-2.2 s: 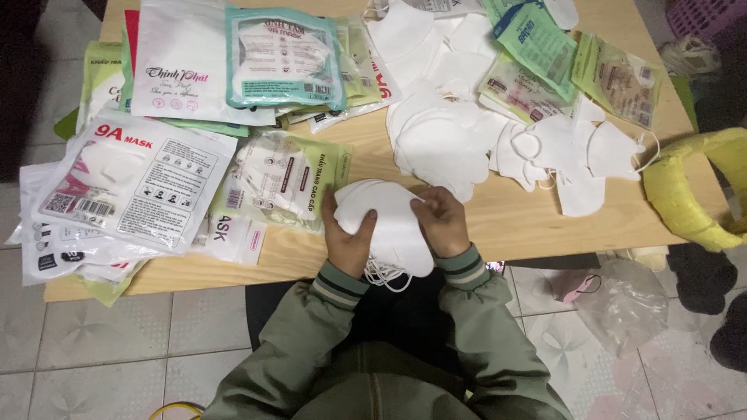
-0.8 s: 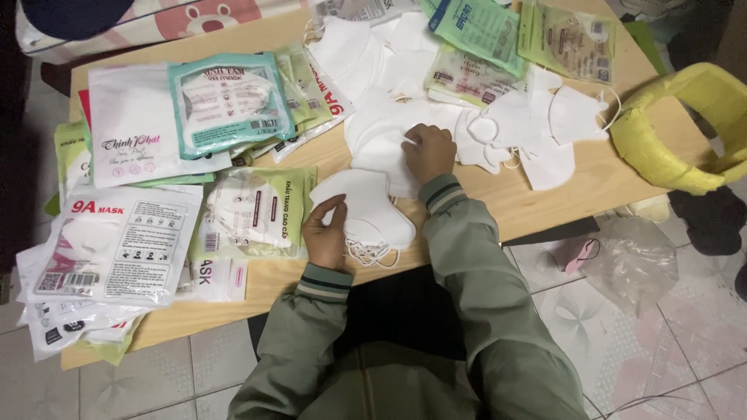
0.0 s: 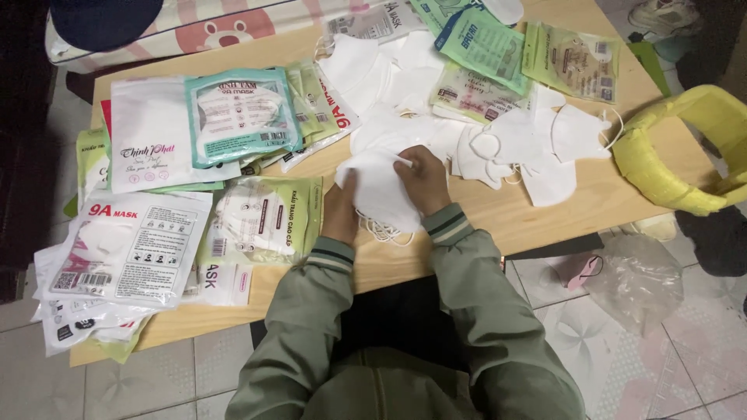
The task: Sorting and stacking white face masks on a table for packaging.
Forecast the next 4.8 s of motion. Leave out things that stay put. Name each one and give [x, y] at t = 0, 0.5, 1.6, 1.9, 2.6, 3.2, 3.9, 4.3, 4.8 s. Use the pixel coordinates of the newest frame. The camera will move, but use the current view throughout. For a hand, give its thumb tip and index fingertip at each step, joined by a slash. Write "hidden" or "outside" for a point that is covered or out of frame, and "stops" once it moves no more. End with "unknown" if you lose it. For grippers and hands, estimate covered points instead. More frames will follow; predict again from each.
stack of white face masks: [383, 196] [341, 192] [346, 227] stops
white face mask: hidden hidden [392, 174] [353, 221] hidden hidden hidden hidden hidden
white face mask: hidden hidden hidden hidden [391, 176] [385, 180] [356, 224] hidden hidden
left hand: [352, 169]/[355, 167] [331, 182]/[321, 175] [323, 214]/[323, 208] [309, 216]/[320, 217] [328, 222]/[331, 214] [325, 222]/[326, 215] [309, 221]/[319, 213] [325, 223]/[323, 213] [326, 223]/[325, 212]
right hand: [397, 160]/[400, 153] [419, 161]/[418, 153] [433, 163]/[435, 158] [387, 201]/[389, 197] [403, 184]/[401, 179] [408, 165]/[408, 163] [389, 197]/[387, 195] [397, 176]/[397, 172] [404, 172]/[405, 162]

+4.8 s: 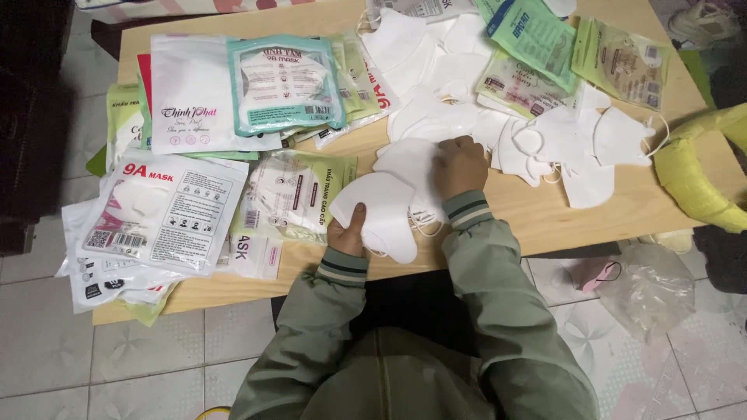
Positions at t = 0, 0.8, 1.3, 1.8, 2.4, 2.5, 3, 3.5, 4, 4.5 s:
white face mask: [414, 166] [396, 199] hidden hidden hidden hidden hidden hidden hidden hidden
white face mask: hidden hidden [411, 160] [414, 163] [447, 149] [434, 160] [377, 206] hidden hidden hidden
white face mask: hidden hidden hidden hidden hidden hidden hidden [410, 161] [415, 164] [442, 161]
right hand: [440, 160]/[442, 150] [442, 180]/[438, 175] [441, 156]/[443, 150] [439, 162]/[448, 143] [492, 135]/[495, 135] [478, 148]/[479, 147] [410, 188]/[417, 179] [425, 166]/[425, 150] [449, 158]/[450, 152] [484, 145]/[491, 136]

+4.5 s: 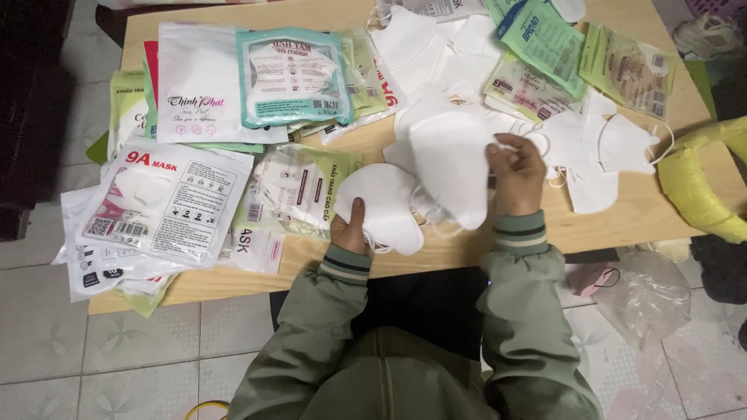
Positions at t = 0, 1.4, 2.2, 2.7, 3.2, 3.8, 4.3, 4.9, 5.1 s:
white face mask: hidden [434, 156] [422, 161] [423, 162] [457, 148] [378, 204] hidden hidden hidden
white face mask: hidden hidden hidden hidden hidden [437, 148] [433, 158] [434, 158] [392, 199]
right hand: [494, 147]/[500, 138] [432, 175]/[427, 168] [448, 165]/[454, 149] [459, 155]/[458, 152] [507, 135]/[511, 132] [417, 178]/[413, 180] [453, 159]/[466, 139] [468, 142]/[472, 138] [424, 172]/[426, 165]

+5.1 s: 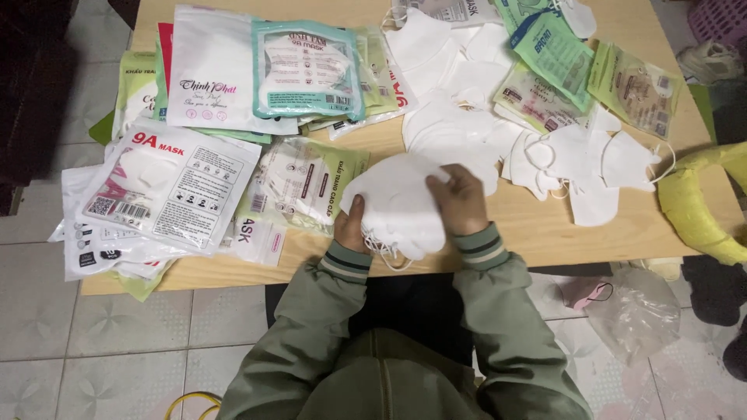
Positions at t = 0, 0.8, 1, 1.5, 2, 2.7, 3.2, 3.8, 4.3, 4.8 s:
stack of white face masks: [388, 217] [388, 209] [388, 209] [391, 211] [399, 220] [400, 215] [415, 205] [443, 155] [415, 181] [406, 202]
white face mask: hidden [439, 157] [440, 158] [453, 162] [396, 206] hidden hidden hidden hidden hidden
white face mask: hidden hidden hidden hidden [451, 158] [441, 154] [467, 141] [448, 148] hidden hidden
left hand: [357, 193]/[360, 184] [370, 200]/[364, 188] [371, 200]/[365, 188] [379, 200]/[331, 181] [370, 197]/[374, 195] [375, 202]/[371, 198] [394, 180]/[388, 175] [409, 149]/[410, 140] [367, 173]/[373, 173] [357, 202]/[365, 205]
right hand: [433, 176]/[435, 169] [455, 169]/[470, 153] [458, 169]/[466, 160] [459, 176]/[465, 168] [412, 210]/[417, 199] [465, 167]/[472, 162] [496, 162]/[505, 148] [465, 169]/[468, 158] [448, 194]/[442, 187] [450, 217]/[444, 202]

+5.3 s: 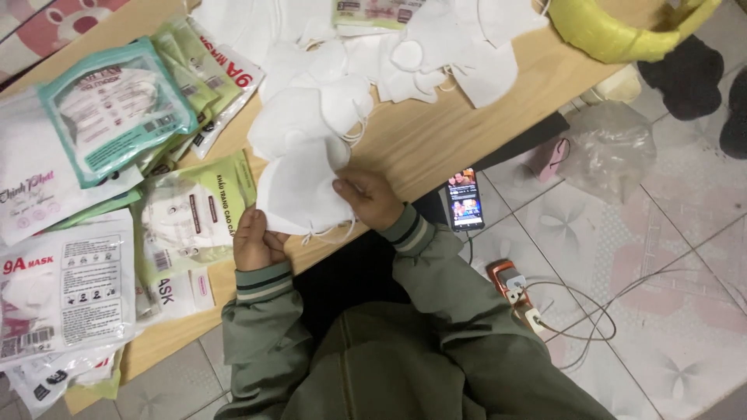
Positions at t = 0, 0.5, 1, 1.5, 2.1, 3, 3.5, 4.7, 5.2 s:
stack of white face masks: [300, 192] [295, 208] [294, 217] [301, 211] [292, 209] [287, 219] [301, 216] [288, 218] [299, 216]
white face mask: hidden [294, 129] [288, 126] [294, 110] [286, 109] [288, 217] hidden hidden hidden
white face mask: hidden hidden hidden hidden hidden [304, 114] [294, 109] [288, 214] hidden
left hand: [254, 212]/[261, 201] [260, 209]/[253, 195] [260, 219]/[255, 206] [263, 216]/[259, 207] [259, 216]/[231, 198] [256, 218]/[249, 207] [265, 221]/[255, 206] stops
right hand: [340, 178]/[329, 186] [326, 197]/[315, 199] [310, 168]/[301, 156] [346, 138]/[334, 130] [312, 112]/[310, 90] [308, 198]/[303, 189] [324, 130]/[331, 99] [312, 194]/[307, 180] [336, 124]/[342, 96]

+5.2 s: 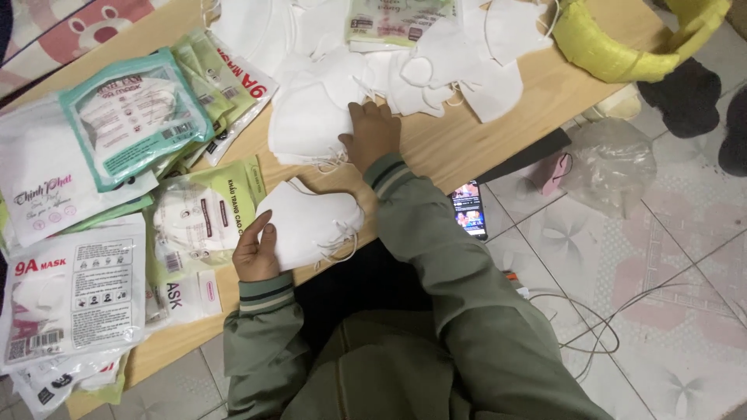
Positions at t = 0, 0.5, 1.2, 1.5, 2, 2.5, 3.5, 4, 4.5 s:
white face mask: [308, 121] [311, 122] [308, 122] [304, 113] [305, 221] hidden hidden hidden hidden
white face mask: hidden hidden hidden hidden [312, 126] [309, 121] [305, 220] hidden hidden
right hand: [345, 136]/[352, 109] [342, 139]/[347, 120] [345, 135]/[346, 131] [347, 123]/[347, 112] [325, 211]/[321, 193] [347, 142]/[355, 120] [347, 198]/[345, 191] [347, 144]/[357, 120] [341, 144]/[350, 128]

